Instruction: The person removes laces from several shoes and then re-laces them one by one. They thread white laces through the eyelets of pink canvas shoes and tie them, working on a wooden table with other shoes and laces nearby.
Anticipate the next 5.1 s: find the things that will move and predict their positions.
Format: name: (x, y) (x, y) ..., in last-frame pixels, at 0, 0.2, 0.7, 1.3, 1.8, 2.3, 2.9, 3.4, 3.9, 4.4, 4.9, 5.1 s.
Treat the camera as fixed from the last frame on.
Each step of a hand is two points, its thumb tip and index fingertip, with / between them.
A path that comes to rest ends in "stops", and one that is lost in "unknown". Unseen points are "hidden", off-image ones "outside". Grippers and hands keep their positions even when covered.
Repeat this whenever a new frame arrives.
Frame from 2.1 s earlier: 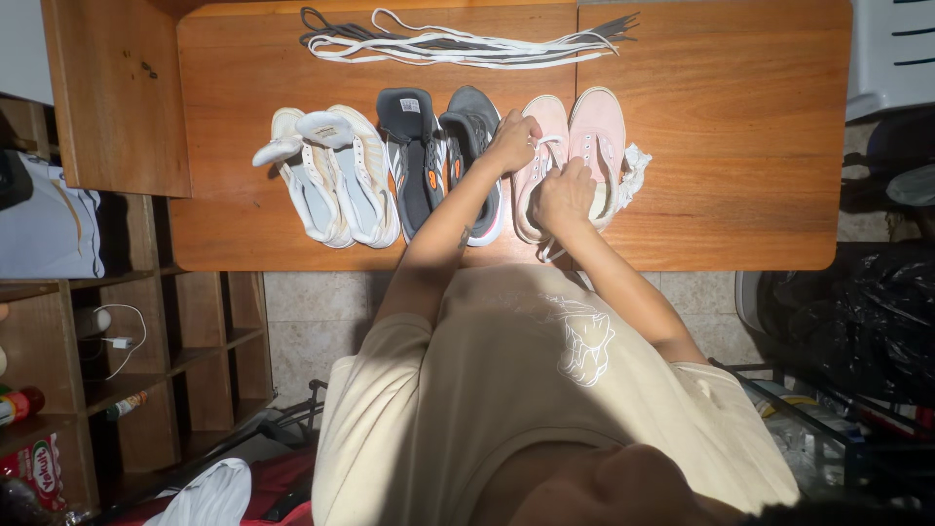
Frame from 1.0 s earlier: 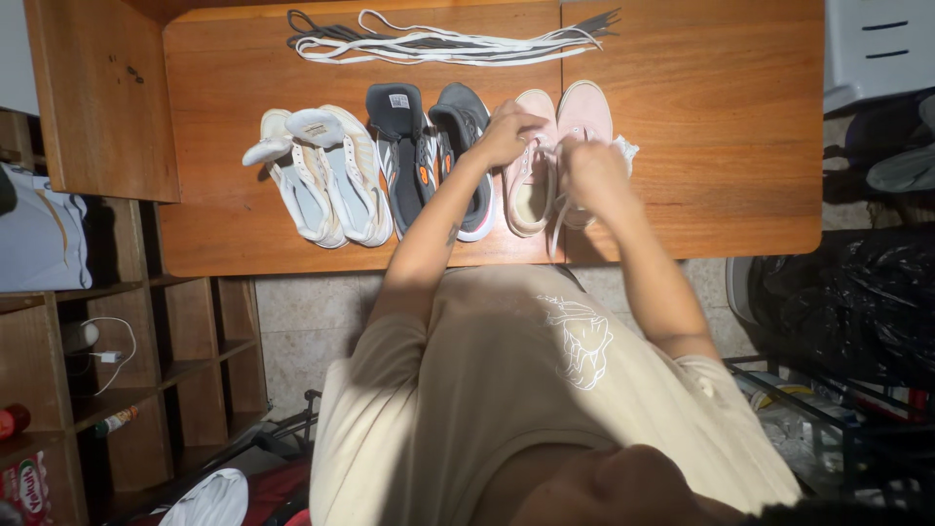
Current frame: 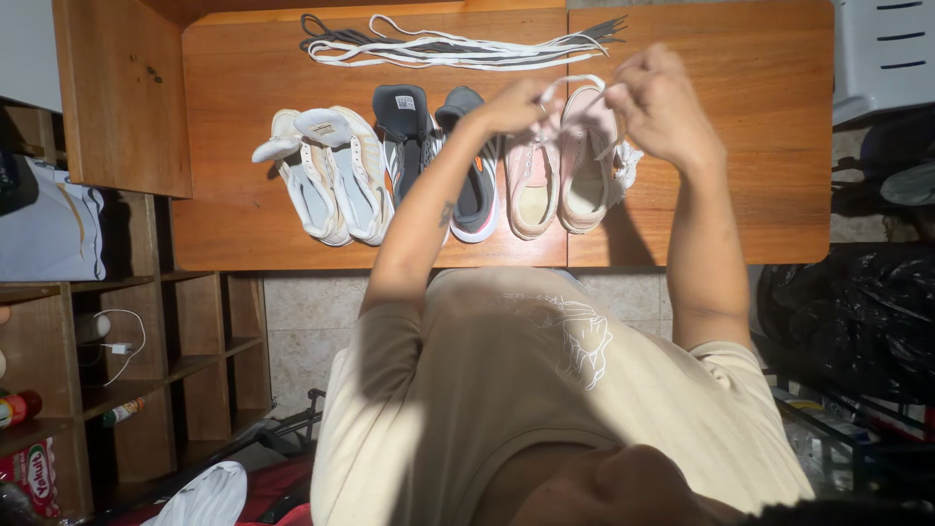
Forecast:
white shoelace: (562, 120) (548, 139) stops
left hand: (558, 108)/(554, 113) (513, 84)/(499, 94) (374, 87)/(366, 74) (517, 164)/(512, 137) (523, 169)/(512, 144) (536, 164)/(535, 160) (547, 169)/(543, 157) (547, 168)/(543, 157) (546, 168)/(542, 158) (545, 167)/(543, 156) (543, 158)/(543, 155) (543, 158)/(542, 158)
right hand: (613, 93)/(619, 97) (670, 77)/(671, 90) (764, 66)/(750, 86) (559, 156)/(568, 144) (564, 153)/(574, 153) (601, 112)/(586, 128) (584, 105)/(572, 123) (580, 104)/(569, 126) (580, 101)/(568, 119) (559, 133)/(557, 132) (556, 145)/(557, 140) (551, 150)/(557, 135)

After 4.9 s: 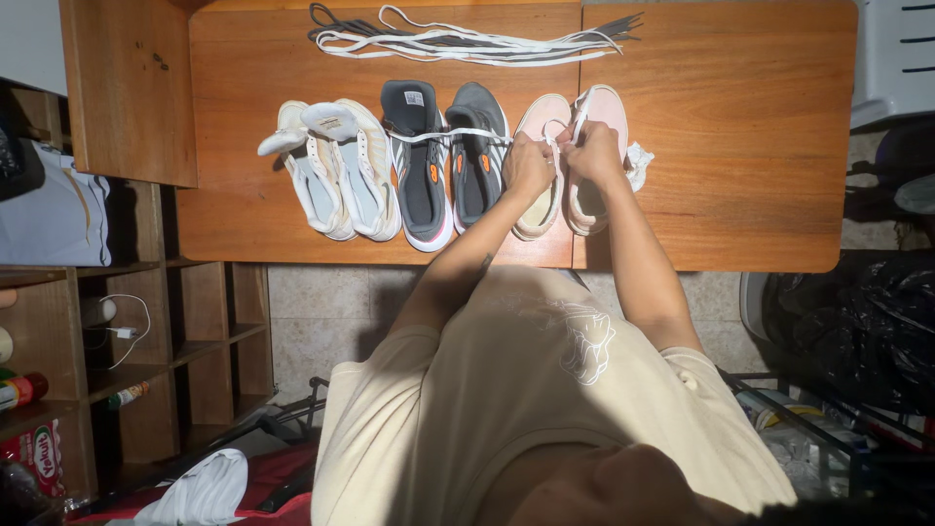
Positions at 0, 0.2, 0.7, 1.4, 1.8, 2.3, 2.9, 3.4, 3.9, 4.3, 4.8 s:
white shoelace: (548, 139) (548, 139) (542, 150) (528, 149) (541, 148) (535, 152) (535, 160) (540, 148) (544, 149) (544, 153) (520, 151)
left hand: (551, 158)/(550, 155) (550, 159)/(549, 159) (528, 175)/(530, 175) (485, 134)/(487, 109) (542, 171)/(529, 155) (541, 181)/(534, 175) (534, 207)/(534, 211) (524, 180)/(516, 158) (521, 164)/(530, 146) (526, 157)/(536, 145) (378, 157)/(384, 143)
right hand: (564, 145)/(565, 140) (559, 151)/(565, 136) (554, 163)/(573, 116) (547, 168)/(565, 120) (553, 151)/(556, 146) (555, 155)/(555, 149) (549, 194)/(549, 143) (558, 173)/(563, 149) (552, 172)/(560, 147) stops

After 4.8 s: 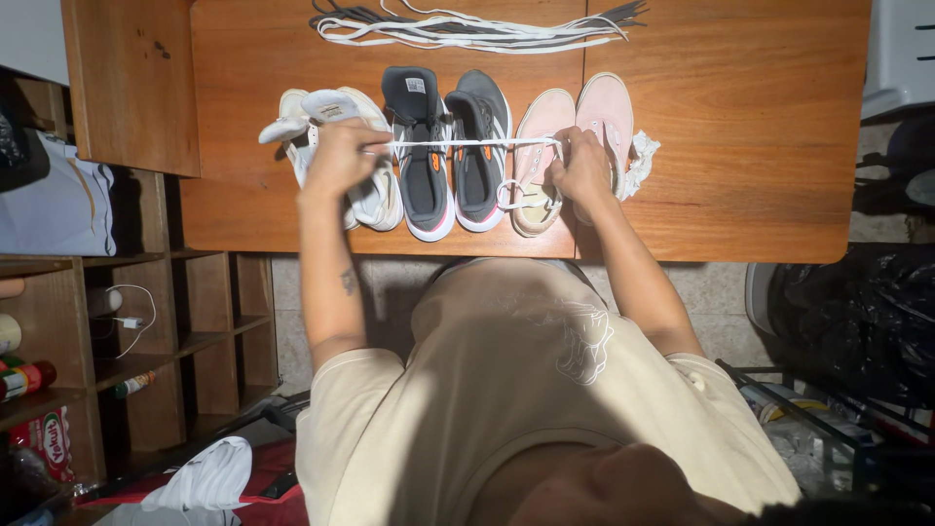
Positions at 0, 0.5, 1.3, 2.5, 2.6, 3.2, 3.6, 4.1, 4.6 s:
white shoelace: (526, 142) (526, 139) (548, 141) (549, 145) (554, 144) (579, 149) (555, 149) (555, 153) (560, 155)
left hand: (383, 148)/(388, 133) (297, 132)/(294, 125) (542, 135)/(533, 140) (549, 166)/(536, 146) (546, 164)/(536, 148) (548, 163)/(530, 149) (549, 164)/(528, 143) (548, 153)/(536, 149) (546, 145)/(538, 143)
right hand: (557, 163)/(562, 138) (558, 165)/(554, 158) (552, 168)/(550, 156) (584, 157)/(580, 157) (606, 149)/(602, 149) (848, 143)/(838, 161) (580, 151)/(587, 136) (577, 159)/(577, 157) (601, 160)/(601, 161)

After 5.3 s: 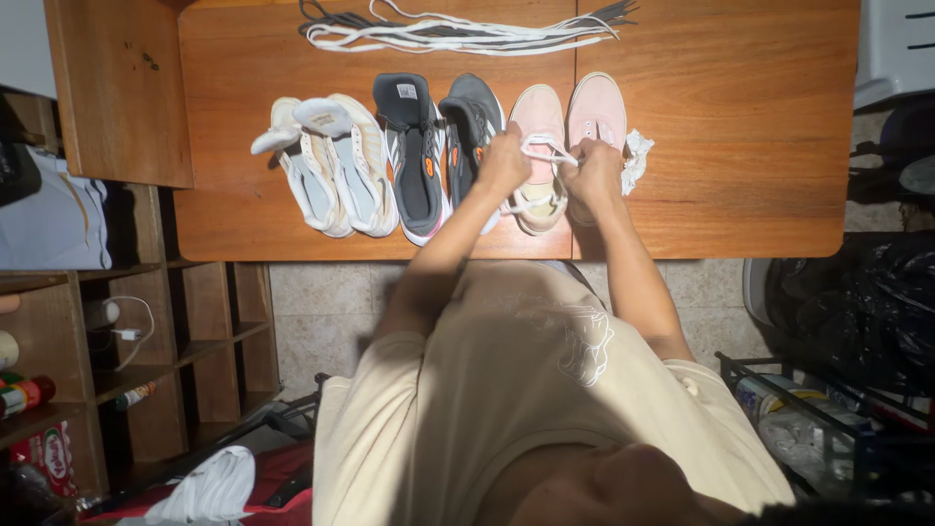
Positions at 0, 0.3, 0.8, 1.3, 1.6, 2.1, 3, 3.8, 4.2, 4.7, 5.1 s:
white shoelace: (545, 153) (544, 150) (557, 134) (549, 139) (541, 136) (537, 134) (550, 126) (548, 130) (547, 133) (518, 136) (517, 148)
left hand: (524, 157)/(515, 136) (528, 154)/(517, 133) (550, 159)/(545, 147) (528, 164)/(537, 156) (438, 127)/(448, 127) (355, 97)/(346, 95) (548, 138)/(548, 111) (551, 159)/(553, 148) (540, 159)/(543, 154) (449, 130)/(454, 129) (421, 146)/(436, 153)
right hand: (563, 162)/(571, 156) (568, 156)/(571, 149) (597, 139)/(592, 128) (621, 131)/(631, 130) (667, 106)/(658, 127) (703, 114)/(716, 84) (586, 139)/(587, 135) (563, 148)/(567, 136) (556, 156)/(570, 121) (554, 154)/(563, 117) (549, 164)/(553, 131)

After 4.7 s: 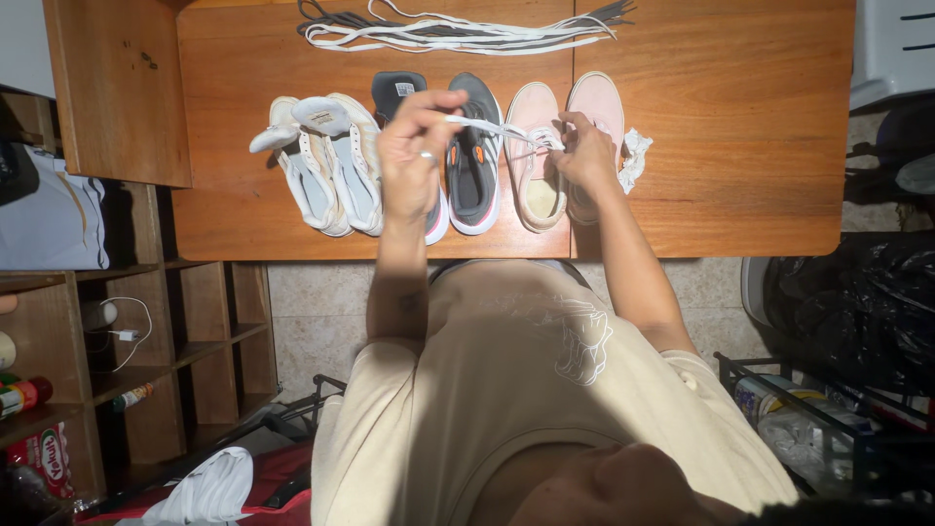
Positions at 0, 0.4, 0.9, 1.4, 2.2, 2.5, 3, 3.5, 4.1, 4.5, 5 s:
white shoelace: (519, 134) (517, 146) (533, 149) (536, 146) (510, 149) (514, 152) (525, 147) (528, 146) (542, 149) (556, 156) (562, 158)
left hand: (450, 129)/(455, 128) (423, 143)/(437, 151) (522, 143)/(520, 136) (522, 156)/(535, 147) (403, 144)/(402, 142) (489, 166)/(490, 154) (529, 153)/(521, 153) (531, 160)/(523, 159) (542, 176)/(526, 157) stops
right hand: (553, 155)/(562, 118) (549, 165)/(553, 133) (551, 181)/(535, 172) (550, 159)/(541, 141) (559, 142)/(555, 127) (552, 178)/(545, 168) (549, 178)/(543, 164) (548, 174)/(544, 164) (570, 166)/(567, 164) (655, 149)/(653, 148) (781, 150)/(782, 141)

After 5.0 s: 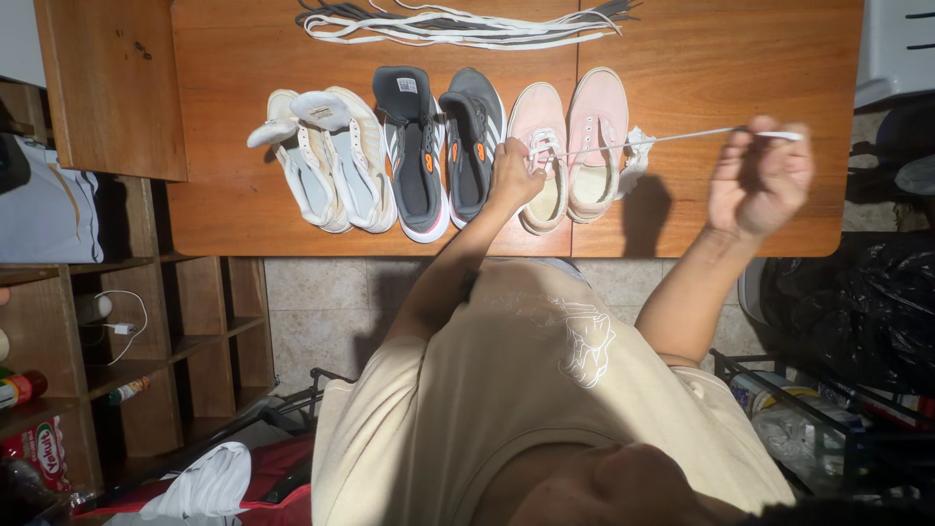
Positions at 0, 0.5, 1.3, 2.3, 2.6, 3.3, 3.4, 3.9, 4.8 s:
white shoelace: (562, 153) (564, 154) (545, 148) (550, 145) (550, 146) (538, 152) stops
left hand: (539, 170)/(523, 151) (543, 198)/(521, 163) (405, 125)/(410, 114) (553, 173)/(555, 162) (552, 172)/(555, 162) (499, 175)/(501, 170) (479, 168)/(480, 165) (466, 186)/(469, 187) (512, 170)/(516, 172)
right hand: (785, 148)/(786, 140) (792, 129)/(790, 127) (690, 120)/(692, 116) (575, 160)/(570, 157) (567, 160)/(564, 153) (555, 169)/(561, 133) (555, 168)/(560, 133) (559, 162)/(561, 149) (561, 173)/(548, 168)

